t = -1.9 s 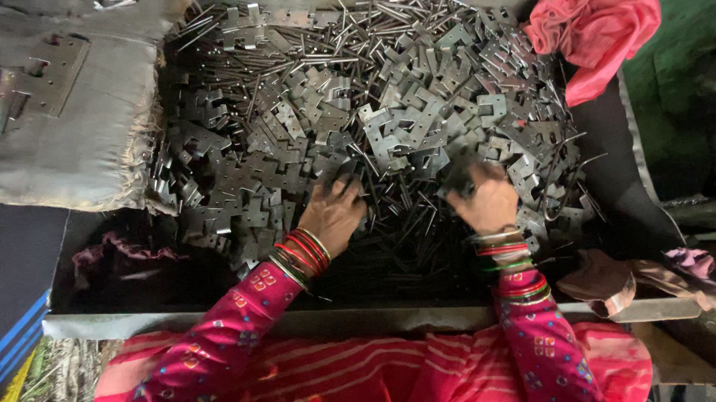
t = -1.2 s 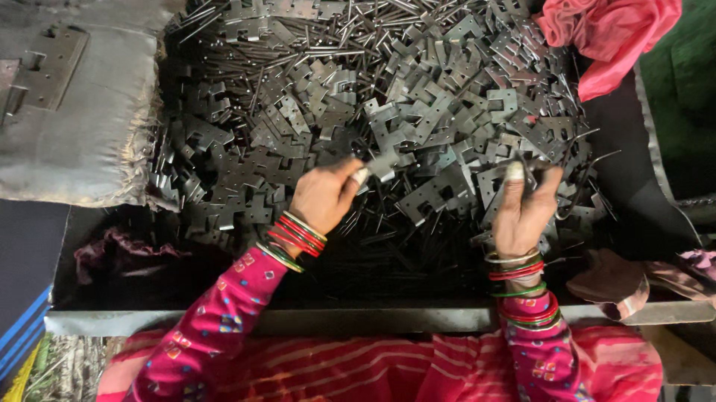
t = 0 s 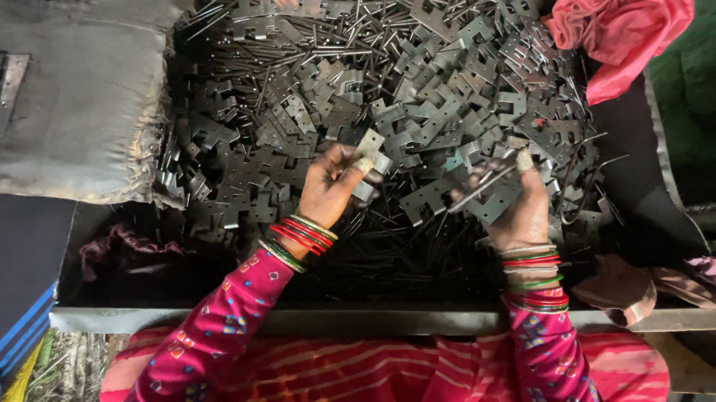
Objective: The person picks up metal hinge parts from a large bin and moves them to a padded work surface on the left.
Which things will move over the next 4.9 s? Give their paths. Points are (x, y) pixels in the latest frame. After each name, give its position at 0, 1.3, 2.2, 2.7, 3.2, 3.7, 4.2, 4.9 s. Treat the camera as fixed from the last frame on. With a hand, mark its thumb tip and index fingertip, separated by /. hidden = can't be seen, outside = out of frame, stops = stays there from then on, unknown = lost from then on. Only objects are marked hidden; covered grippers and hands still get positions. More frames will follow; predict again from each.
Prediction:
steel hinge leaf: (368, 162) (24, 64) (31, 89) (31, 89) (31, 89) (31, 89) hidden hidden
steel hinge leaf: (496, 195) (46, 65) (54, 92) (54, 92) (54, 92) (54, 92) hidden hidden
steel hinge leaf: hidden hidden (338, 155) (343, 171) (389, 200) (317, 130) (5, 4) (30, 98)
steel hinge leaf: hidden (458, 183) (430, 200) (425, 196) (409, 200) (316, 124) (30, 6) (48, 102)
left hand: (366, 164)/(367, 163) (68, 97)/(38, 49) (333, 216)/(347, 184) (338, 147)/(358, 150) (404, 212)/(386, 196) (340, 164)/(342, 134) (22, 20)/(17, 6) (342, 180)/(333, 169)
right hand: (514, 161)/(495, 163) (454, 198)/(479, 187) (438, 181)/(423, 183) (411, 213)/(419, 200) (429, 199)/(413, 189) (460, 200)/(464, 179) (458, 214)/(456, 184) (483, 198)/(485, 181)

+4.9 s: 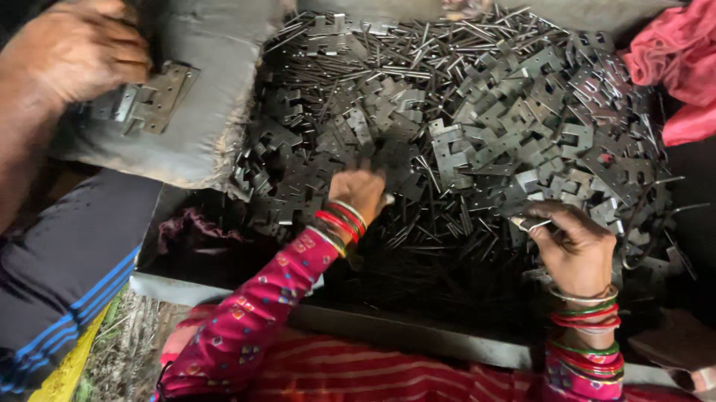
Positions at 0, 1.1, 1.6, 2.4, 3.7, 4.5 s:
steel hinge leaf: (375, 168) (394, 154) (403, 168) (413, 177) (150, 100) (150, 100)
steel hinge leaf: (537, 221) (419, 241) (431, 230) (495, 233) (170, 104) (170, 104)
steel hinge leaf: hidden hidden hidden hidden (477, 218) (433, 221)
left hand: (386, 192)/(379, 181) (385, 154)/(396, 154) (399, 170)/(406, 168) (414, 178)/(419, 176) (289, 110)/(256, 80) (362, 153)/(359, 148)
right hand: (532, 224)/(536, 207) (418, 246)/(425, 233) (425, 246)/(431, 229) (503, 208)/(479, 195) (474, 230)/(474, 216) (429, 227)/(430, 217)

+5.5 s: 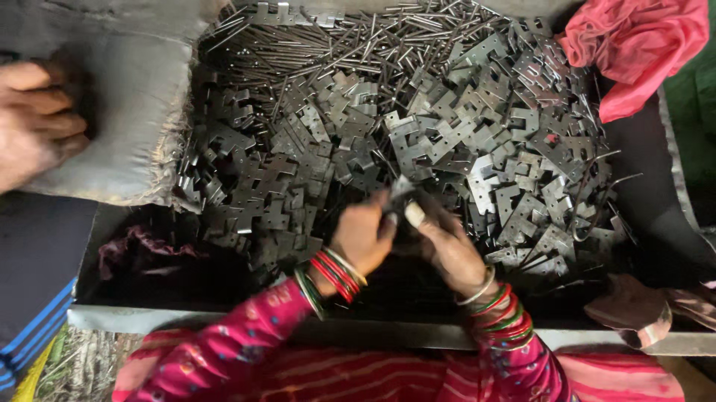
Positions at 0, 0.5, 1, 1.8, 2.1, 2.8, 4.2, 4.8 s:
steel hinge leaf: (397, 199) (87, 71) (82, 107) (82, 107) (82, 107) hidden hidden hidden
steel hinge leaf: (412, 207) (108, 68) (103, 110) (103, 110) (103, 110) hidden hidden hidden
steel hinge leaf: hidden hidden hidden (307, 184) (353, 204) (341, 131) (226, 72) (88, 104)
steel hinge leaf: hidden hidden (494, 165) (452, 198) (385, 235) (453, 219) (239, 62) (110, 106)
steel hinge leaf: hidden hidden hidden hidden hidden hidden (553, 181) (587, 188)
left hand: (394, 219)/(390, 196) (102, 86)/(97, 60) (329, 189)/(314, 182) (319, 210)/(317, 208) (352, 194)/(345, 183) (334, 143)/(320, 112) (223, 123)/(220, 97) (346, 188)/(346, 180)
right hand: (420, 212)/(407, 193) (475, 186)/(497, 171) (477, 181)/(507, 170) (435, 201)/(437, 183) (387, 250)/(391, 234) (445, 195)/(431, 188) (530, 184)/(535, 179) (627, 171)/(601, 171)

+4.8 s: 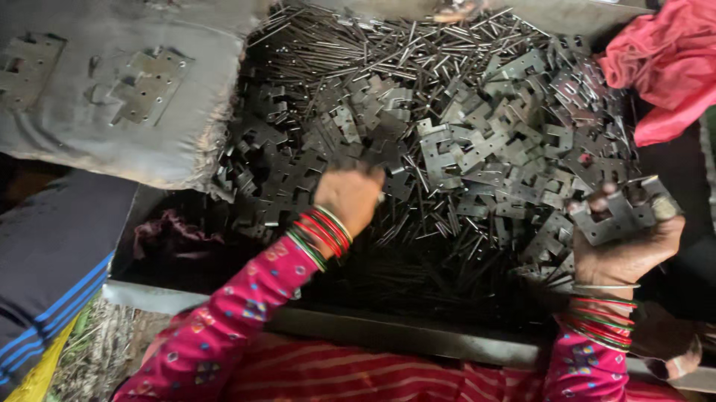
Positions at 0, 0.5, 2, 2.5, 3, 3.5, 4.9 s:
steel hinge leaf: hidden (349, 174) (396, 154) (393, 179) (316, 77) (63, 33) (82, 69)
steel hinge leaf: (621, 212) (510, 210) (503, 206) (410, 177) (329, 73) (84, 34) (103, 71)
steel hinge leaf: hidden hidden hidden hidden hidden (497, 182) (433, 192)
left hand: (372, 187)/(373, 179) (358, 222)/(361, 187) (391, 178)/(391, 147) (382, 174)/(398, 165) (295, 109)/(309, 77) (73, 37)/(62, 24) (358, 250)/(368, 232)
right hand: (666, 200)/(638, 197) (490, 216)/(505, 207) (504, 185)/(489, 178) (443, 194)/(453, 177) (452, 208)/(457, 182) (483, 176)/(491, 173) (428, 207)/(427, 192)

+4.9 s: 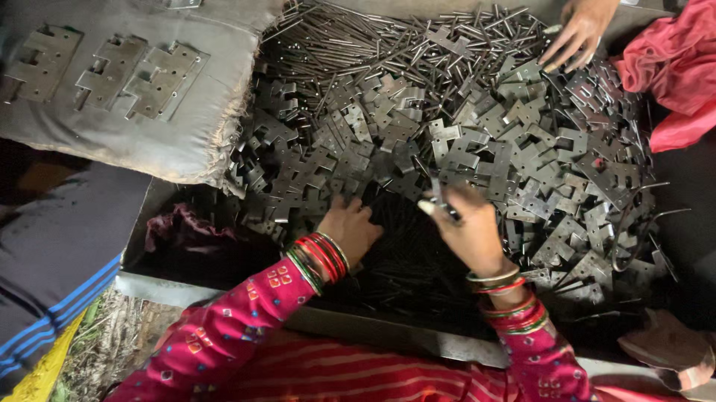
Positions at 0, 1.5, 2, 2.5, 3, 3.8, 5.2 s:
steel hinge leaf: (352, 195) (392, 202) (323, 94) (71, 8) hidden hidden hidden
steel hinge leaf: (439, 195) (405, 198) (335, 86) (86, 4) hidden hidden hidden
steel hinge leaf: hidden hidden hidden hidden hidden (381, 194) (405, 194)
steel hinge leaf: hidden hidden hidden (481, 190) (495, 180) (420, 205) (419, 188)
left hand: (362, 253)/(372, 235) (389, 211)/(394, 195) (309, 134)/(308, 93) (84, 23)/(57, 10) (339, 154)/(323, 148) (371, 190)/(362, 181) (400, 204)/(405, 191)
right hand: (433, 211)/(432, 196) (425, 217)/(429, 193) (502, 177)/(510, 168) (521, 173)/(521, 173) (530, 178)/(525, 168) (434, 221)/(435, 202) (442, 205)/(455, 179)

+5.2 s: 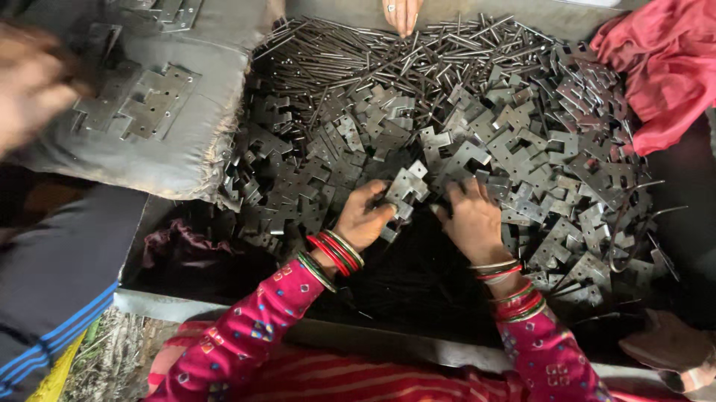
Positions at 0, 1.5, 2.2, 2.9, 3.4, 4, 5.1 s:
steel hinge leaf: (398, 199) (163, 74) (135, 97) stops
steel hinge leaf: (412, 192) (180, 73) (153, 96) stops
steel hinge leaf: hidden hidden (347, 167) (380, 178) (369, 146) (417, 212) (278, 87)
steel hinge leaf: hidden (447, 189) (439, 210) (402, 235) (487, 209) (428, 207) (290, 78)
left hand: (394, 208)/(398, 195) (222, 90)/(197, 68) (354, 179)/(339, 158) (371, 164)/(370, 150) (370, 160)/(349, 119) (435, 232)/(424, 195) (267, 123)/(271, 93)
right hand: (436, 208)/(448, 181) (484, 180)/(481, 166) (426, 210)/(426, 193) (402, 254)/(402, 228) (491, 176)/(479, 169) (444, 197)/(419, 207) (475, 191)/(490, 187)

